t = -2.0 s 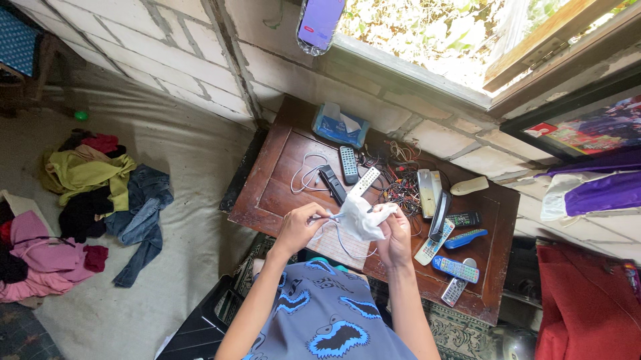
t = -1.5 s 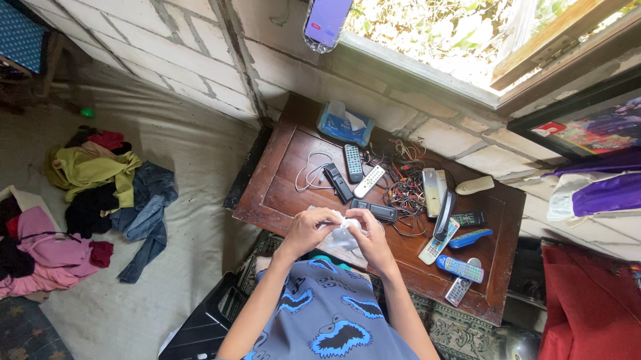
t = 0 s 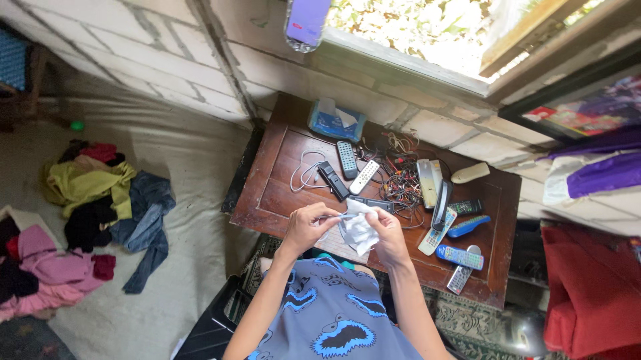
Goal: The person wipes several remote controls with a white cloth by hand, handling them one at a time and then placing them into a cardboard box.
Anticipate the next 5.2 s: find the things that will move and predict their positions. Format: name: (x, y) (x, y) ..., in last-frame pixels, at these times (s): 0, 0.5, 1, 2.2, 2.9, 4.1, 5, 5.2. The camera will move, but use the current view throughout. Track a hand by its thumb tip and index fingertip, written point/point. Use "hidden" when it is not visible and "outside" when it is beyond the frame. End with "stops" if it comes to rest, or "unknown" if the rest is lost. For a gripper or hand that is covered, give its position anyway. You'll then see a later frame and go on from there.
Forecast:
white cloth: (359, 229) (420, 262) (464, 273) (449, 259) (458, 261) (442, 258) stops
white cable with strap: (340, 220) (370, 218) (403, 228) (431, 253) (443, 249) (416, 243) stops
left hand: (338, 220)/(337, 214) (350, 204)/(345, 201) (403, 199)/(396, 202) (448, 252)/(441, 246) (449, 250)/(449, 244) (400, 237)/(403, 234) (409, 243)/(414, 237) (411, 240)/(415, 236)
right hand: (368, 214)/(361, 213) (449, 246)/(427, 245) (493, 253)/(464, 255) (452, 249)/(443, 247) (456, 251)/(449, 247) (441, 245)/(434, 242) stops

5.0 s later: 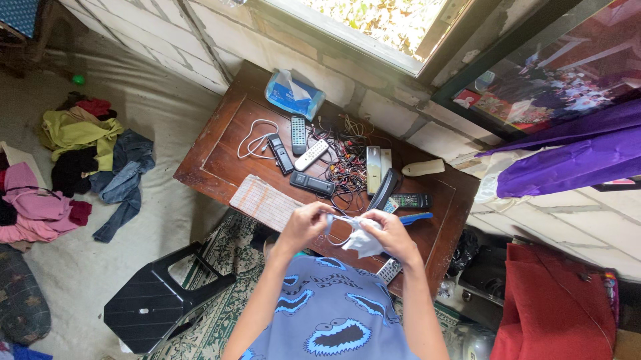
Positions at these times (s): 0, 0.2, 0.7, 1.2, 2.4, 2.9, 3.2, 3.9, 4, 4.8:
white cloth: (364, 240) (362, 241) (357, 244) (370, 238) (374, 240) (375, 242) (360, 242) (348, 235) (356, 233) (297, 206)
white cable with strap: (339, 222) (339, 222) (339, 226) (336, 221) (335, 219) (339, 220) (339, 224) (327, 216) (323, 212) (263, 184)
left hand: (325, 216)/(331, 211) (328, 213)/(335, 211) (331, 219)/(336, 214) (311, 216)/(313, 215) (310, 214)/(312, 210) (313, 214)/(319, 206) (332, 217)/(338, 209) (311, 212)/(317, 201) (298, 207)/(303, 197) (228, 176)/(235, 170)
right hand: (361, 225)/(358, 223) (359, 226)/(357, 225) (354, 230)/(351, 229) (369, 224)/(365, 221) (372, 225)/(368, 222) (372, 227)/(369, 227) (357, 228)/(355, 227) (344, 221)/(342, 221) (352, 219)/(349, 217) (292, 191)/(293, 192)

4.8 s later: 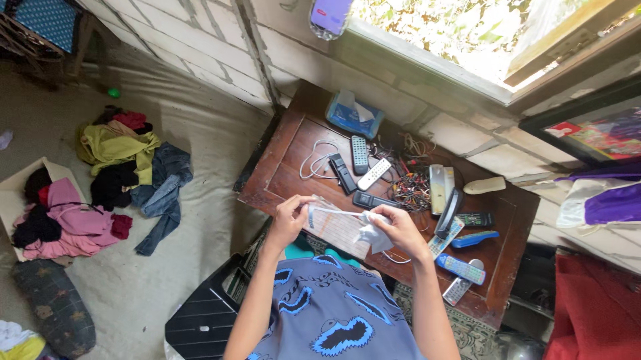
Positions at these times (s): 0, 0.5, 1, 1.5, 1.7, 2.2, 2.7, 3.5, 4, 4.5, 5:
white cloth: (375, 234) (338, 237) (329, 244) (328, 243) (345, 245) (332, 243) (331, 242) (336, 247) (341, 248) (337, 246) (331, 245)
white cable with strap: (340, 212) (310, 213) (311, 219) (314, 217) (315, 214) (316, 216) (319, 218) (316, 220) stops
left hand: (308, 205)/(314, 199) (274, 199)/(280, 195) (288, 207)/(297, 204) (297, 208)/(304, 202) (280, 199)/(287, 193) (295, 205)/(299, 203) (302, 209)/(312, 207) (295, 208)/(303, 204) (289, 203)/(297, 201) (289, 205)/(296, 202) (296, 212)/(300, 210)
right hand: (370, 219)/(368, 219) (338, 224)/(338, 225) (330, 231)/(330, 229) (327, 228)/(328, 228) (346, 230)/(345, 230) (333, 228)/(332, 229) (331, 227)/(331, 229) (336, 233)/(337, 233) (341, 233)/(342, 233) (338, 231)/(339, 230) (331, 231)/(331, 232)

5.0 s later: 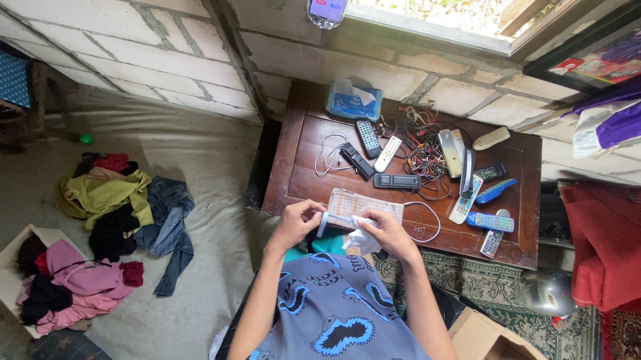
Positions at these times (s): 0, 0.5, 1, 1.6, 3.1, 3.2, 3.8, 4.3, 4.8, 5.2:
left hand: (320, 214)/(323, 211) (326, 219)/(325, 216) (330, 219)/(328, 218) (322, 212)/(322, 211) (329, 217)/(333, 212) (329, 216)/(335, 212) (321, 213)/(328, 209) (326, 215)/(333, 212) (316, 214)/(325, 211) (305, 209)/(309, 204)

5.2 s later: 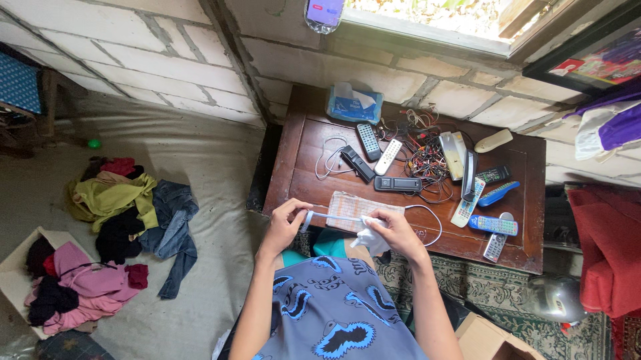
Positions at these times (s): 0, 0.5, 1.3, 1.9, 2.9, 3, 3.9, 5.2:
white cloth: (370, 238) (369, 236) (371, 239) (381, 237) (472, 223) (472, 222) (471, 218) (467, 219)
white cable with strap: (339, 217) (338, 217) (340, 214) (375, 216) (437, 195) stops
left hand: (305, 211)/(310, 207) (301, 208)/(308, 205) (309, 211)/(309, 207) (361, 221)/(360, 218) (410, 190)/(404, 189) (414, 192)/(408, 193) (420, 188)/(417, 187) (427, 191)/(421, 194)
right hand: (367, 223)/(366, 224) (365, 223)/(366, 224) (369, 225)/(367, 226) (381, 225)/(380, 227) (473, 209)/(467, 211) (473, 207)/(466, 210) (468, 203)/(461, 206) (463, 205)/(457, 208)

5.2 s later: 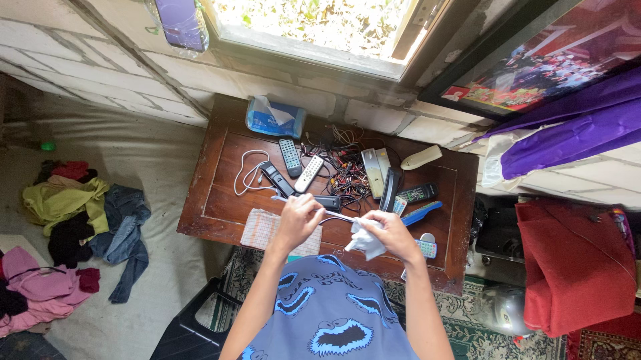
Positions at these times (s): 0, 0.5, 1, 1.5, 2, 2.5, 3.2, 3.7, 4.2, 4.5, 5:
white cloth: (366, 239) (367, 238) (374, 234) (366, 235) (371, 236) (360, 233) (345, 229) (315, 229) (297, 228) (293, 226) (301, 217)
white cable with strap: (339, 215) (335, 214) (337, 209) (342, 212) (341, 198) (346, 216) (325, 210) (292, 208) (272, 206) (274, 205) (282, 201)
left hand: (324, 210)/(320, 213) (315, 209)/(309, 210) (311, 205)/(310, 201) (326, 209)/(319, 210) (325, 210)/(323, 204) (341, 214)/(335, 214) (314, 213)/(311, 212) (276, 208)/(275, 207) (254, 203)/(245, 205) (256, 203)/(266, 197) (263, 196)/(266, 198)
right hand: (361, 225)/(360, 227) (362, 222)/(360, 225) (372, 217)/(368, 220) (363, 219)/(359, 222) (367, 220)/(363, 220) (357, 221)/(356, 220) (340, 217)/(339, 216) (312, 216)/(312, 217) (296, 215)/(296, 216) (291, 213)/(292, 215) (299, 206)/(301, 207)

